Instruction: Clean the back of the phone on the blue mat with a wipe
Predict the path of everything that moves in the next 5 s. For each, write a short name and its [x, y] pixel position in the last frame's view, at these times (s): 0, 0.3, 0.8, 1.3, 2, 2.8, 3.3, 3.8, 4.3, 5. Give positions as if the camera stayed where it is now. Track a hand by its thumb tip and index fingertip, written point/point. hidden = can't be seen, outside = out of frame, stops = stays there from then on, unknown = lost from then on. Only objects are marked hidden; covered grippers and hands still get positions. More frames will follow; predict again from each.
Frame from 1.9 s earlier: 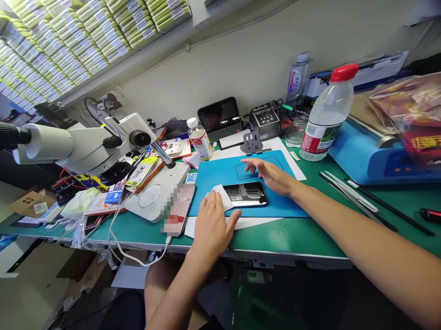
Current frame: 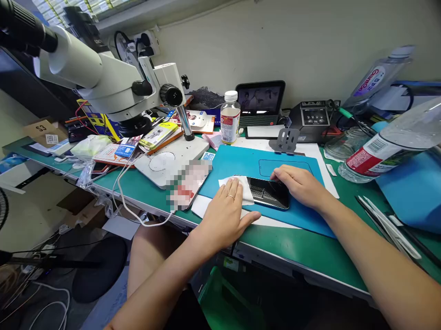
white wipe: [236, 189] [241, 180] [278, 195] [240, 189] [263, 194] [254, 203] [262, 189] [268, 201] [254, 184] [243, 194]
left hand: [260, 210]/[242, 182] [275, 202]/[247, 173] [322, 235]/[286, 190] [261, 214]/[246, 184] [298, 228]/[268, 188] [281, 231]/[259, 195] [297, 218]/[268, 184] [294, 238]/[270, 197] [292, 213]/[262, 179] [259, 223]/[248, 189]
right hand: [273, 168]/[273, 183] [276, 166]/[271, 180] [293, 161]/[275, 174] [292, 164]/[272, 177] [297, 160]/[274, 172] [298, 161]/[273, 171] [275, 174]/[273, 182] [280, 168]/[274, 177] [277, 169]/[274, 179] [275, 174]/[278, 185]

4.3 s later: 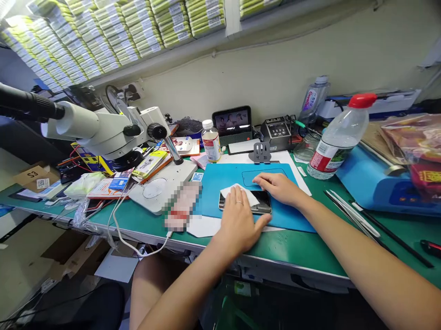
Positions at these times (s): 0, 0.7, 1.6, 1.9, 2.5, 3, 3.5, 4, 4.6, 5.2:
white wipe: [238, 195] [229, 206] [266, 201] [244, 208] [235, 193] [263, 201] [224, 205] [253, 199] [258, 212] [261, 212]
left hand: [273, 215]/[245, 190] [247, 230]/[234, 201] [314, 228]/[272, 195] [275, 240]/[249, 207] [264, 210]/[238, 186] [306, 234]/[269, 194] [246, 226]/[228, 199] [289, 222]/[257, 192] [295, 246]/[264, 207] [305, 245]/[267, 203]
right hand: [254, 179]/[256, 187] [253, 183]/[259, 193] [271, 168]/[254, 185] [270, 168]/[254, 184] [266, 169]/[257, 188] [270, 167]/[256, 183] [264, 170]/[258, 184] [257, 178]/[258, 188] [258, 174]/[257, 184] [262, 169]/[254, 175]

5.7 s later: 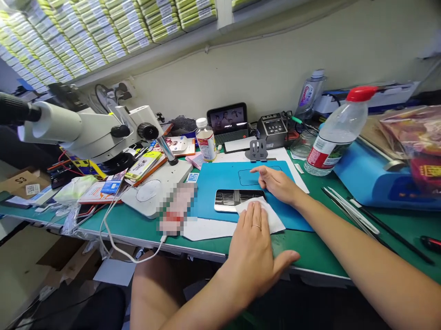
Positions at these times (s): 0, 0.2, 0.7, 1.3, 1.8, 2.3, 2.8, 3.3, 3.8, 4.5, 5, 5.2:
white wipe: [260, 214] [260, 200] [250, 202] [247, 196] [243, 197] [241, 196] [239, 195] [239, 196] [238, 195] [230, 207] [223, 203] [221, 204]
left hand: [301, 247]/[264, 205] [298, 227]/[266, 195] [279, 228]/[255, 198] [278, 215]/[251, 190] [272, 220]/[247, 193] [274, 215]/[245, 189] [271, 218]/[244, 191] [271, 220]/[244, 191] [274, 221]/[243, 190] [265, 238]/[233, 201] [256, 232]/[226, 199] [253, 232]/[224, 199]
right hand: [259, 167]/[249, 174] [260, 166]/[250, 173] [252, 176]/[249, 179] [251, 176]/[251, 183] [251, 177]/[251, 183] [251, 176]/[252, 184] [251, 177]/[251, 184] stops

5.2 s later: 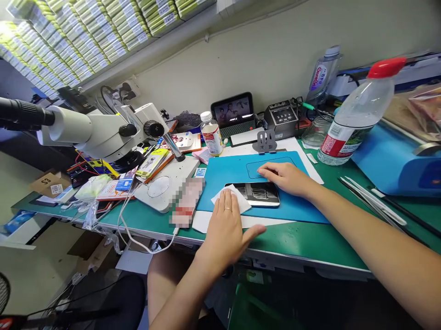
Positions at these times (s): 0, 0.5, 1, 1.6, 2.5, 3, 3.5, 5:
white wipe: [231, 198] [229, 201] [232, 201] [241, 191] [263, 193] [266, 195] [257, 193] [264, 189]
left hand: [265, 225]/[234, 193] [261, 224]/[233, 194] [266, 227]/[237, 195] [276, 218]/[245, 188] [308, 228]/[268, 189] [311, 230]/[272, 190] [292, 216]/[263, 185] [310, 222]/[266, 185]

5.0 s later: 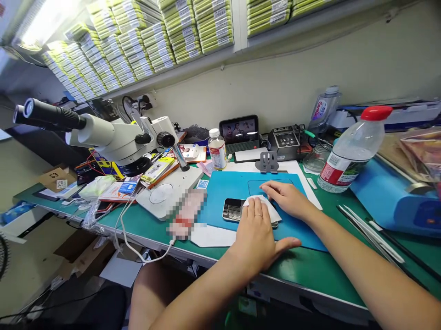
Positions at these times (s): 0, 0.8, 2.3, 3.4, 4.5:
white wipe: [262, 208] [254, 223] [264, 222] [269, 214] [259, 216]
left hand: [305, 248]/[265, 205] [294, 263]/[256, 215] [309, 264]/[270, 216] [316, 257]/[276, 208] [300, 251]/[265, 211]
right hand: [262, 187]/[260, 192] [259, 193]/[258, 200] [263, 190]/[265, 201] [263, 190]/[260, 195] [262, 189]/[261, 197]

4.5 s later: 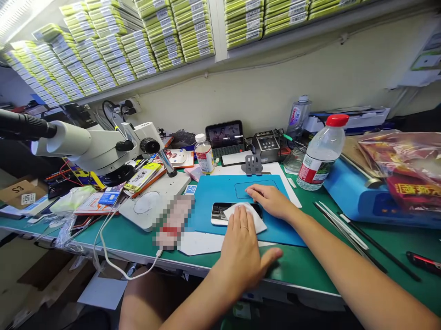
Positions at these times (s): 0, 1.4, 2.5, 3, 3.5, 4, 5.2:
white wipe: [245, 216] [229, 215] [250, 211] [220, 211] [221, 208] [239, 216] [249, 218]
left hand: [282, 247]/[250, 211] [267, 240]/[235, 210] [289, 240]/[255, 207] [242, 233]/[224, 207] [248, 232]/[225, 204] [278, 250]/[244, 211] [285, 251]/[256, 213]

